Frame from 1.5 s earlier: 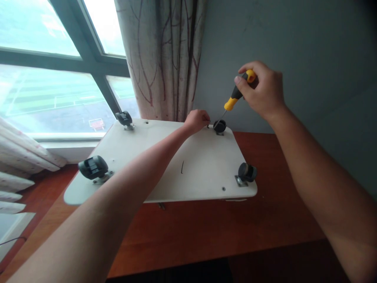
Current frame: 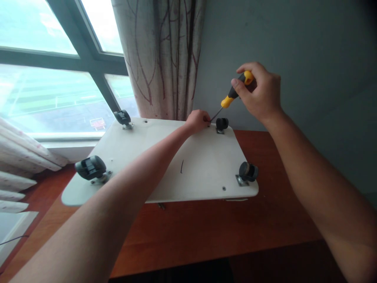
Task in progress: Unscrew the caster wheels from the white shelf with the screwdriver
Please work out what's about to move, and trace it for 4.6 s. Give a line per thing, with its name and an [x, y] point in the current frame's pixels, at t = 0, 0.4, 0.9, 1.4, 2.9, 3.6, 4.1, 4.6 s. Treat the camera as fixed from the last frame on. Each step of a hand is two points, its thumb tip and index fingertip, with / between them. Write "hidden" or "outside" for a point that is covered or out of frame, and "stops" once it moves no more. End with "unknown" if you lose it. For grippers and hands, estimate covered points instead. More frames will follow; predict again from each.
yellow and black screwdriver: [230, 97] [230, 98] [228, 97] [224, 97] stops
left hand: [207, 125]/[209, 122] [208, 126]/[209, 123] [206, 127]/[209, 124] [181, 198]/[191, 185] [155, 217]/[158, 197] stops
right hand: [233, 82]/[234, 75] [232, 83]/[234, 75] [231, 81]/[230, 77] [225, 83]/[225, 79] [222, 80]/[223, 78] [223, 81]/[223, 78] [224, 82]/[222, 78] [220, 87]/[220, 78]

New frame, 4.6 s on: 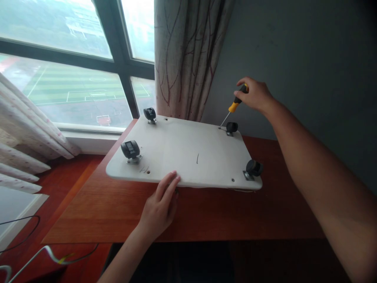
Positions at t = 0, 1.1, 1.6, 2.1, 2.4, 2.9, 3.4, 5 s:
yellow and black screwdriver: [235, 104] [236, 105] [236, 106] [233, 105] [233, 105] [234, 105] [234, 105] [233, 144]
right hand: [235, 95]/[235, 87] [236, 95]/[237, 88] [236, 94]/[239, 85] [232, 93]/[235, 87] [231, 94]/[235, 86] [233, 95]/[238, 89] [233, 94]/[236, 88] [244, 126]/[249, 105]

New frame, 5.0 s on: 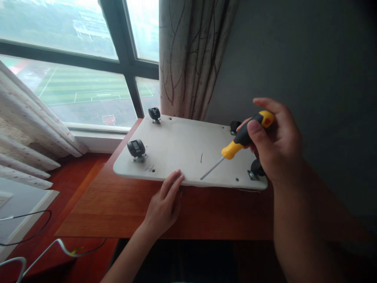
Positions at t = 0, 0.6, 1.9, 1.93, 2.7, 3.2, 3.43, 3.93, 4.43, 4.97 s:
yellow and black screwdriver: [239, 143] [229, 190] [229, 196] [229, 196] [222, 195] [220, 195] [221, 195] [200, 195] [164, 169] [116, 134]
left hand: [177, 195]/[184, 176] [169, 203]/[178, 194] [176, 198]/[177, 189] [175, 198]/[177, 189] [151, 174]/[149, 169] [154, 168]/[153, 164] [154, 170]/[153, 164] [201, 207]/[200, 185] unknown
right hand: [250, 125]/[255, 103] [238, 181]/[242, 161] [236, 186]/[238, 167] [236, 186]/[238, 167] [229, 185]/[232, 165] [228, 184]/[230, 164] [228, 184]/[230, 164] [190, 204]/[199, 174] [240, 197]/[239, 182] [240, 206]/[239, 190]

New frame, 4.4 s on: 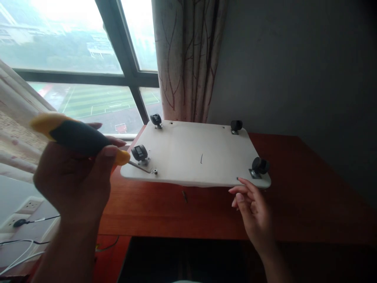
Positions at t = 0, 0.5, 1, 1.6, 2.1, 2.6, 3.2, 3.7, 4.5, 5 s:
yellow and black screwdriver: [160, 170] [116, 142] [118, 139] [133, 130] [130, 130] [129, 132] [138, 138] [135, 133] [141, 136] [133, 137]
right hand: [239, 196]/[239, 181] [241, 204]/[240, 188] [247, 202]/[246, 191] [271, 183]/[262, 191] [269, 182]/[262, 189] stops

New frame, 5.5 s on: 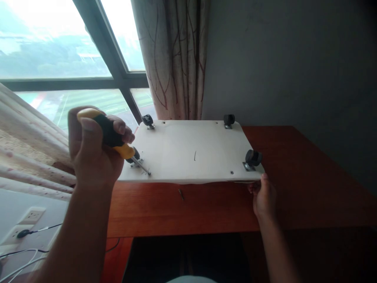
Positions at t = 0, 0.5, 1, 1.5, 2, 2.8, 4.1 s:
yellow and black screwdriver: [114, 139] [118, 140] [120, 137] [122, 138] hidden hidden [120, 144]
left hand: [79, 115]/[103, 117] [96, 115]/[106, 117] [89, 110]/[110, 112] [87, 110]/[117, 112] unknown

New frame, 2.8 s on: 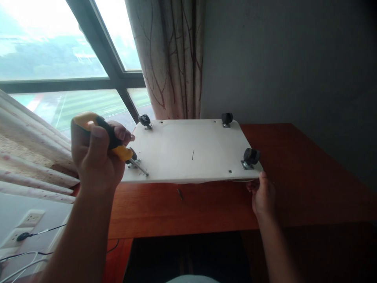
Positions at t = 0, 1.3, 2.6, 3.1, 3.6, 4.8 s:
yellow and black screwdriver: hidden [114, 145] [120, 146] [123, 145] [120, 144] [104, 118]
right hand: [262, 173]/[254, 180] [262, 172]/[255, 180] [262, 173]/[255, 180] [262, 172]/[255, 180] [262, 173]/[255, 181] [175, 201]/[174, 204]

